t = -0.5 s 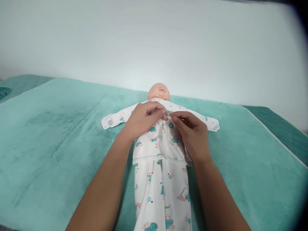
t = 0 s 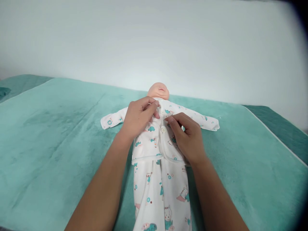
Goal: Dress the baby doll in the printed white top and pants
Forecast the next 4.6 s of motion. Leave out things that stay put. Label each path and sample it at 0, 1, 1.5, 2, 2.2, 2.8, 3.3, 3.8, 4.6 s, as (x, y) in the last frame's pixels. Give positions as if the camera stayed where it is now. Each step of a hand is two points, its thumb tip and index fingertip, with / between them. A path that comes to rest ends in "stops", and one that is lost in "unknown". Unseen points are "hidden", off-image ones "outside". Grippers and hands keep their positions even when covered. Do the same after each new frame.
left hand: (159, 104)/(160, 110) (163, 105)/(168, 102) (159, 105)/(163, 99) (159, 106)/(162, 100) (159, 106)/(163, 100) (157, 105)/(167, 102) (156, 105)/(163, 100) (118, 124)/(115, 117) (98, 121)/(99, 112)
right hand: (172, 119)/(166, 124) (170, 122)/(166, 120) (165, 115)/(162, 104) (164, 107)/(159, 102) (165, 107)/(158, 103) (169, 107)/(165, 102) (168, 108)/(165, 101) (192, 120)/(193, 114) (215, 125)/(216, 120)

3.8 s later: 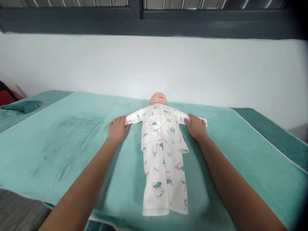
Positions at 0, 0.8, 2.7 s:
white printed baby top: (161, 124) (162, 125) (159, 134)
left hand: (129, 124)/(126, 119) (114, 121)/(114, 115) outside
right hand: (186, 119)/(187, 115) (206, 123)/(207, 119) outside

